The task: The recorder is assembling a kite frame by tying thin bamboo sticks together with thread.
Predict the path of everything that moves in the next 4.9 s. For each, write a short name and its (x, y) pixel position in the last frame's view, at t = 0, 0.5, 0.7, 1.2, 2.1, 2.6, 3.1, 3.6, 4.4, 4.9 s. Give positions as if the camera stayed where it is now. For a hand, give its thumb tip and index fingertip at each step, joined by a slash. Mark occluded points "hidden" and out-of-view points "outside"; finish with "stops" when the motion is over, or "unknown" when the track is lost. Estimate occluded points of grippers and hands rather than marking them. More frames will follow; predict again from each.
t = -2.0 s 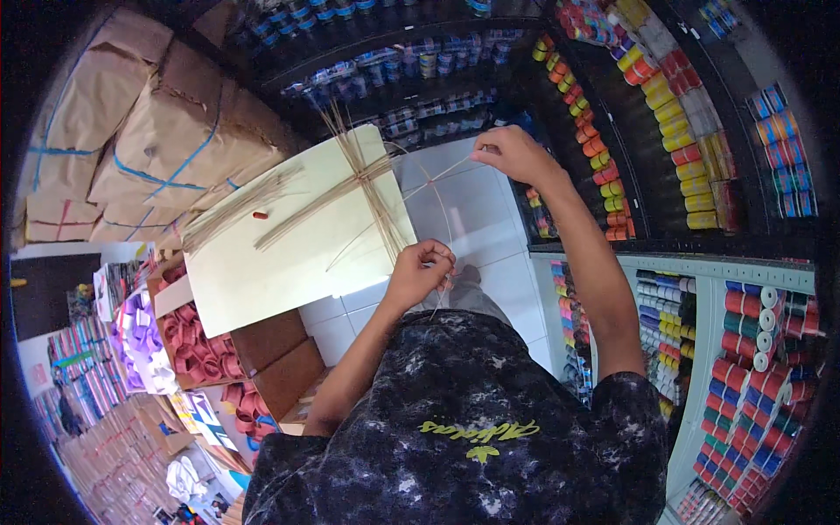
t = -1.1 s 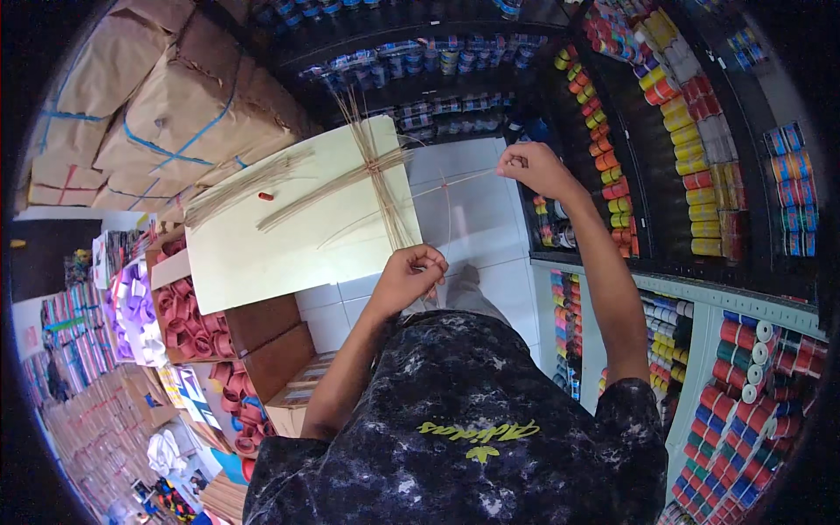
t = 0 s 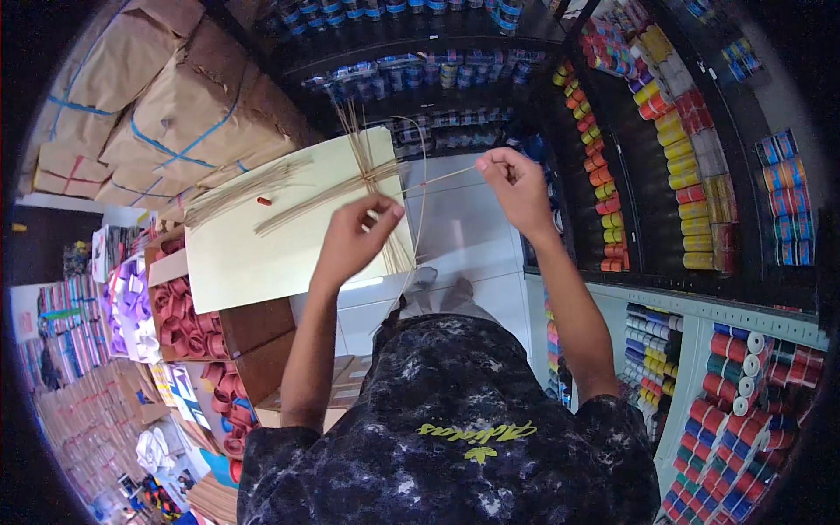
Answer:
left hand: (401, 212)/(396, 212) (466, 192)/(466, 193) (477, 191)/(475, 196) (478, 192)/(478, 198) (473, 189)/(474, 193) (476, 203)/(477, 207) (479, 213)/(480, 215) (477, 211)/(478, 216) stops
right hand: (481, 165)/(483, 170) (480, 184)/(482, 186) (487, 187)/(489, 187) (492, 194)/(494, 189) (528, 195)/(529, 164) (503, 208)/(503, 179) (501, 212)/(502, 183) (501, 213)/(500, 183) (498, 214)/(499, 183) (493, 215)/(493, 206)

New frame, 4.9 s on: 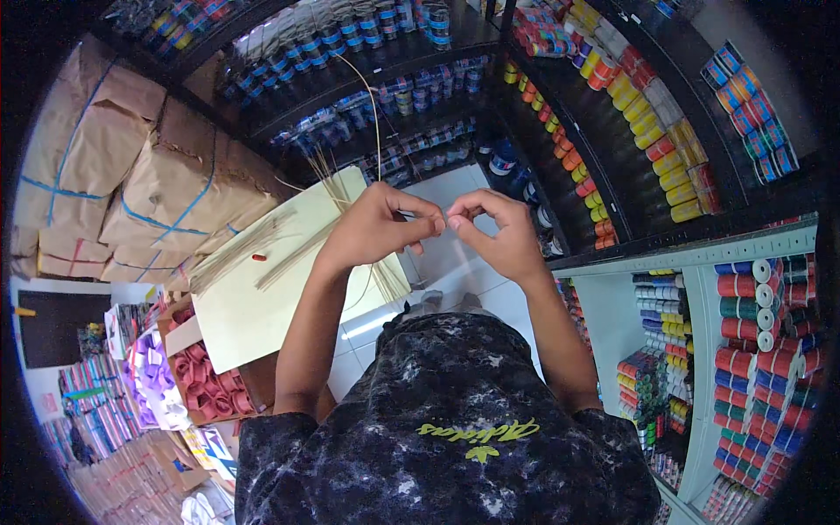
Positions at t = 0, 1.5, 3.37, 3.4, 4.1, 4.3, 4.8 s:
cross-shaped bamboo kite frame: (379, 211) (370, 206) (365, 200) stops

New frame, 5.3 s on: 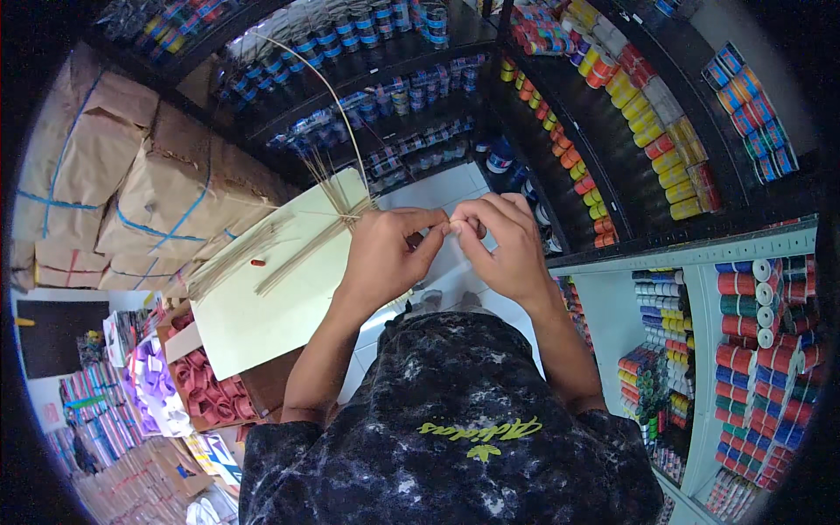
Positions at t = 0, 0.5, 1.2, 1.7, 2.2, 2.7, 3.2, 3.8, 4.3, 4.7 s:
cross-shaped bamboo kite frame: (370, 207) (367, 206) (354, 212) (346, 206) (351, 207) (352, 207) (356, 211) (358, 201) (389, 199) (398, 200)
left hand: (441, 225)/(440, 220) (444, 228)/(448, 225) (442, 223)/(449, 214) (420, 205)/(426, 204) (432, 212)/(435, 210) (433, 212)/(439, 212) (435, 217)/(438, 215) (437, 207)/(441, 204) (469, 215)/(473, 211) (479, 216)/(482, 216)
right hand: (460, 227)/(463, 221) (461, 226)/(463, 221) (458, 228)/(461, 222) (462, 230)/(465, 225) (463, 232)/(466, 198) (457, 231)/(460, 209) (465, 223)/(458, 224) (467, 230)/(466, 230) (481, 226)/(476, 224) (489, 226)/(484, 221)

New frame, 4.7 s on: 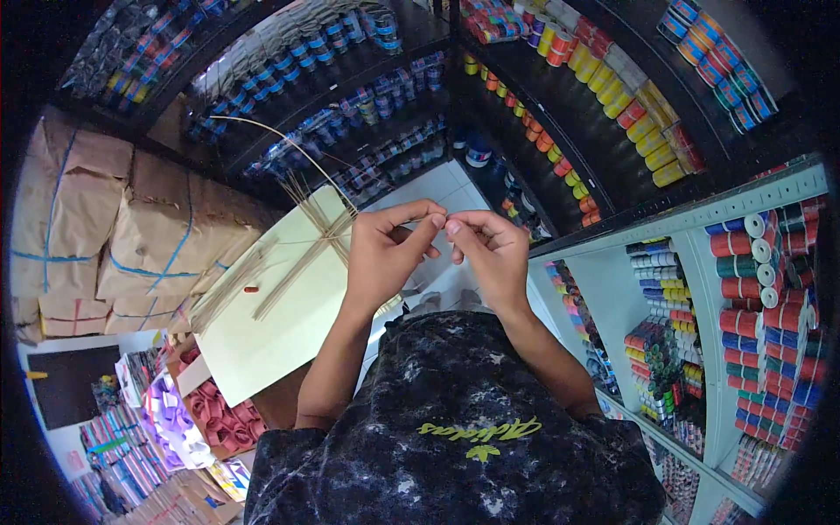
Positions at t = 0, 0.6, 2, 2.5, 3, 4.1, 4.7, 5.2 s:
left hand: (438, 217)/(443, 216) (443, 223)/(450, 222) (436, 227)/(440, 221) (432, 231)/(441, 229) (429, 222)/(434, 219) (439, 235)/(445, 219) (438, 242)/(448, 236) (438, 240)/(443, 237)
right hand: (451, 225)/(448, 220) (456, 226)/(452, 227) (455, 237)/(457, 239) (455, 229)/(457, 233) (447, 231)/(448, 236) (453, 234)/(448, 237) (448, 245)/(450, 247) (448, 246)/(448, 248)

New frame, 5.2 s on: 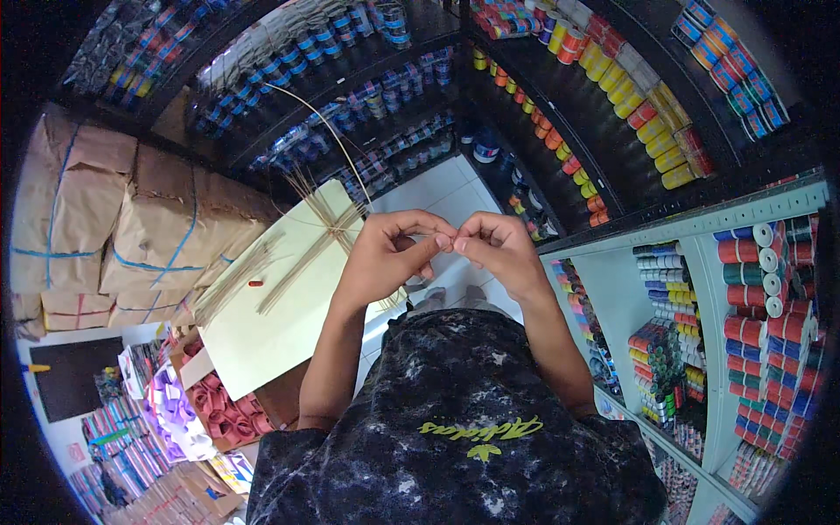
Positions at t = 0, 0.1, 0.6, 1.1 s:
cross-shaped bamboo kite frame: (373, 213) (373, 213) (375, 213) (392, 221)

